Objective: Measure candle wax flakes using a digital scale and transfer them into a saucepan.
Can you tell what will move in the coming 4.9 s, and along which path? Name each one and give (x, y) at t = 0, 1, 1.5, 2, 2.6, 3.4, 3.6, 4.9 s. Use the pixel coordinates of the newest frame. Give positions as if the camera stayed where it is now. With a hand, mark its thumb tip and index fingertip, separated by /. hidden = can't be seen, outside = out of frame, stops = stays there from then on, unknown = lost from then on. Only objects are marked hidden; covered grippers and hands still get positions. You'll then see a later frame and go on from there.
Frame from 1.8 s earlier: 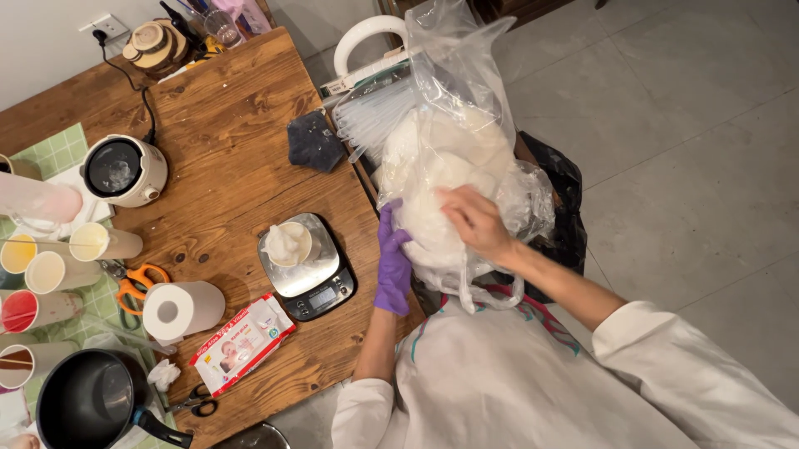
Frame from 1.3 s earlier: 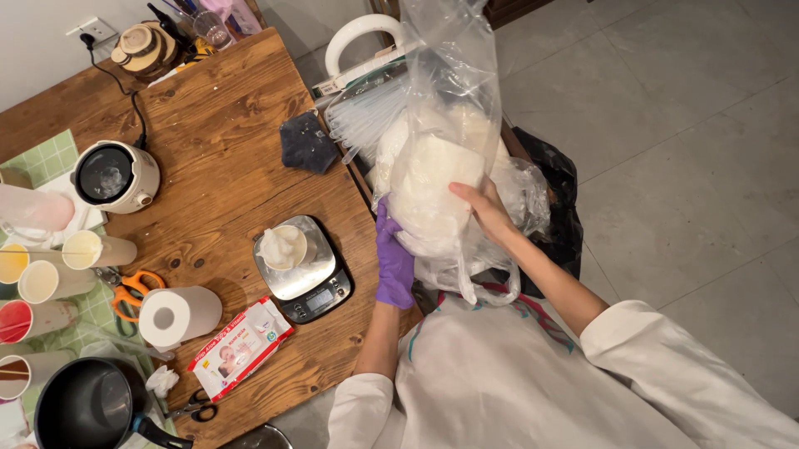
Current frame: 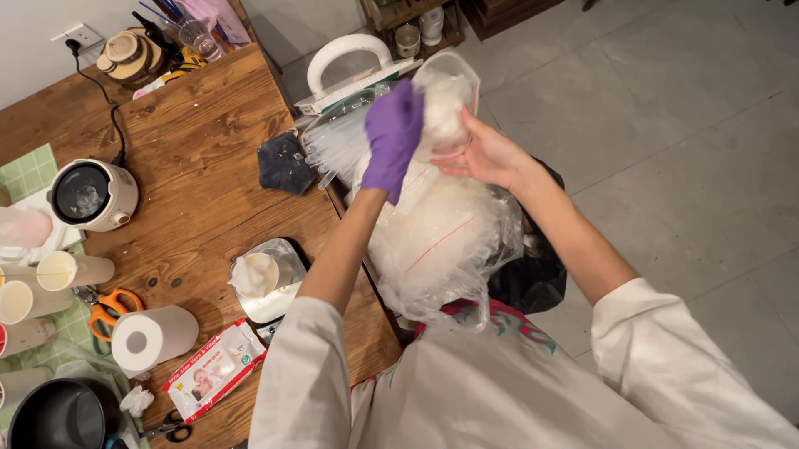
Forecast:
clear zip bag with wax block: (439, 110) (423, 75) (435, 88) (457, 97) (474, 106) stops
plastic carrier bag of wax flakes: (443, 256) (443, 256) (449, 214) (433, 203) (426, 208) (445, 223) (449, 230) (494, 224)
left hand: (420, 89)/(412, 94) (364, 51)/(343, 42) (450, 233)/(442, 211) (381, 173)/(387, 168) (474, 236)/(479, 232) (420, 221)/(429, 214) (421, 229)/(421, 223) (492, 201)/(497, 191)
right hand: (473, 103)/(438, 126) (412, 99)/(401, 80) (464, 79)/(445, 89) (525, 116)/(507, 116) (447, 228)/(473, 165) (446, 245)/(452, 243) (482, 233)/(476, 227) (511, 237)/(496, 201)

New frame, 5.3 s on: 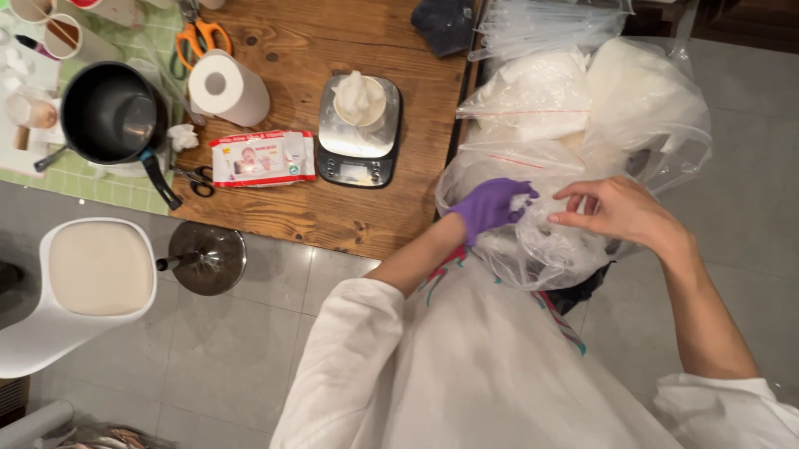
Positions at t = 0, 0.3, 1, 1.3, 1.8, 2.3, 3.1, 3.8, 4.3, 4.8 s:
white paper cup: (360, 102) (360, 102) (360, 102) (336, 117) (241, 107) outside (24, 152) outside (51, 126) (37, 129)
plastic carrier bag of wax flakes: (539, 227) (173, 217) stops
left hand: (520, 213)/(534, 194) (484, 169)/(491, 177) (125, 98)/(138, 100) (129, 104)/(139, 105) (148, 132)/(146, 133) (112, 133)/(120, 122) (153, 166)/(104, 123) (146, 155)/(107, 119) (92, 127)/(116, 113) (115, 121)/(133, 110)
right hand: (555, 224)/(559, 201) (532, 199)/(531, 183) (408, 165)/(430, 125) (371, 139)/(411, 105) (310, 112)/(335, 83) (125, 134)/(91, 89) (139, 141)/(100, 112) (89, 134)/(68, 88) (120, 100)/(135, 72) (118, 96)/(128, 100)

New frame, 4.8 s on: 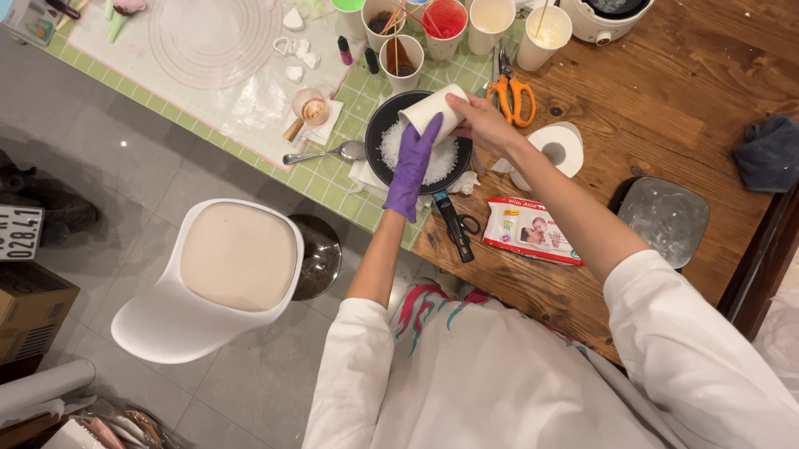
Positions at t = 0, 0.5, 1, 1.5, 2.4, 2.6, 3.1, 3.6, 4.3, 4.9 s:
white paper cup: (433, 114) (432, 111) (436, 115) (432, 113) (432, 110) (437, 121) (470, 100) (459, 105) (430, 115) (567, 41)
left hand: (438, 119)/(440, 111) (440, 117)/(437, 107) (452, 123)/(452, 108) (448, 125)/(449, 109) (395, 143)/(398, 133) (397, 145)/(399, 133) (434, 112)/(446, 95) (458, 123)/(468, 103) (406, 154)/(403, 143) (411, 146)/(404, 142)
right hand: (451, 97)/(439, 99) (447, 95)/(438, 94) (451, 98)/(439, 105) (443, 98)/(436, 102) (427, 129)/(447, 78) (441, 123)/(460, 84) (500, 79)/(463, 78) (482, 81)/(457, 84) (444, 107)/(438, 67) (580, 71)/(593, 61)

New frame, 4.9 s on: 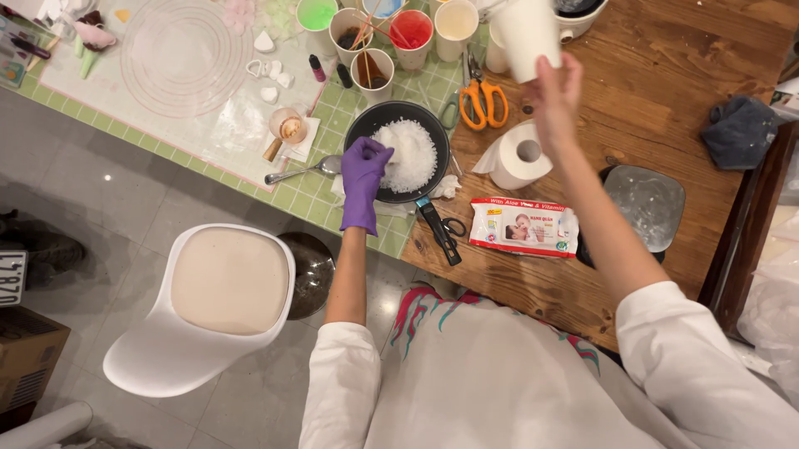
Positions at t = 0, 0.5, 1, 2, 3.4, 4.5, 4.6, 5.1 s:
white paper cup: (528, 34) (576, 140) stops
black saucepan: (396, 151) (396, 151) (396, 151) (557, 23) outside stops
left hand: (392, 151)/(384, 148) (392, 154)/(389, 145) (373, 139)/(375, 135) (471, 65)/(471, 69) outside (523, 4)/outside outside (562, 28)/outside
right hand: (545, 62)/(557, 51) (546, 160)/(575, 145) (482, 216)/(478, 213) (574, 131)/(569, 155) (620, 48)/(582, 63) (644, 63)/(640, 61) (657, 63)/(651, 61) (671, 215)/(661, 209)

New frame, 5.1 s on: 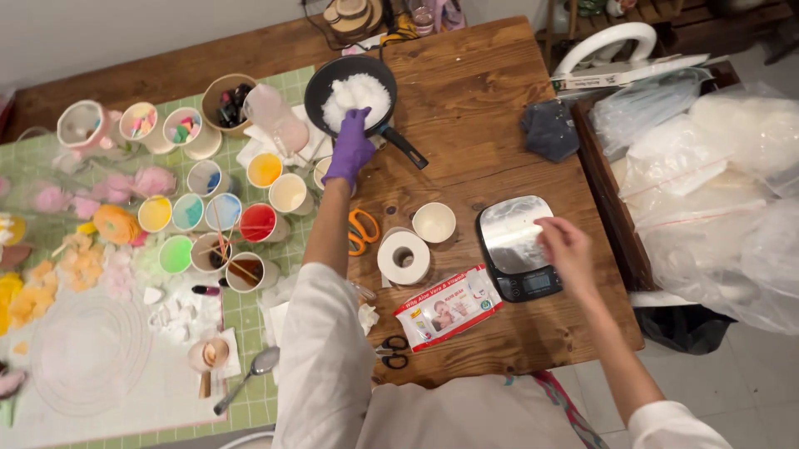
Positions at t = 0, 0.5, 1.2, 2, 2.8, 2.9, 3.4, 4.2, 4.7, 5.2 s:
plastic carrier bag of wax flakes: (718, 256) (718, 256) (718, 256) (718, 256) (702, 235) (739, 229) (671, 227) (671, 235) (708, 228) (708, 228)
left hand: (378, 139)/(370, 105) (324, 109)/(334, 86) (461, 187)/(494, 174) (577, 268)/(557, 224) (704, 238)/(718, 231) (699, 232)/(710, 228) (672, 248)/(672, 230) (635, 250)/(634, 243) (625, 211)/(640, 198) (640, 241)/(654, 216)
right hand: (543, 225)/(534, 223) (473, 210)/(466, 203) (524, 216)/(519, 214) (761, 240)/outside (755, 267)/(742, 235) (747, 274)/(778, 225) (664, 222)/(667, 214) (655, 246)/(649, 235) (670, 243)/(660, 233) (649, 227)/(639, 227)

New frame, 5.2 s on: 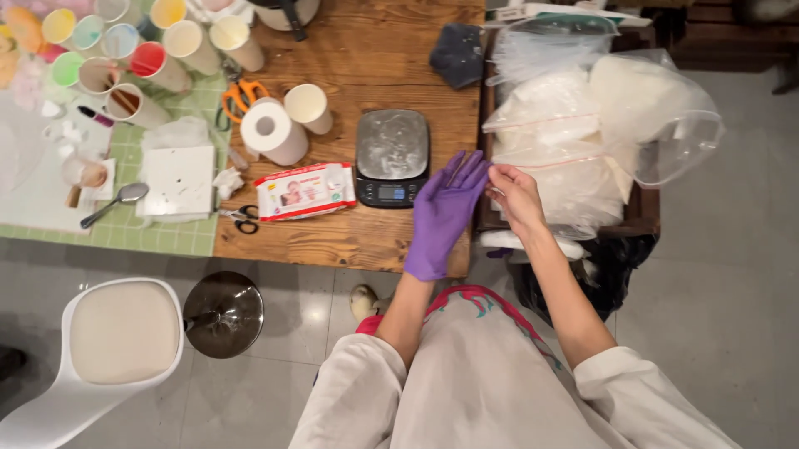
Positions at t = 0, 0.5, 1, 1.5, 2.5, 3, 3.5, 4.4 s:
left hand: (442, 171)/(465, 152) (329, 213)/(349, 195) (322, 263)/(330, 235) (286, 238)/(310, 234) (312, 186)/(330, 184) (303, 167)/(324, 168) (239, 134)/(263, 136) (266, 80)/(277, 71)
right hand: (488, 173)/(483, 172) (385, 207)/(379, 203) (361, 222)/(358, 221) (423, 189)/(433, 193) (400, 161)/(402, 158) (407, 139)/(410, 139) (343, 36)/(349, 35) (278, 66)/(276, 63)

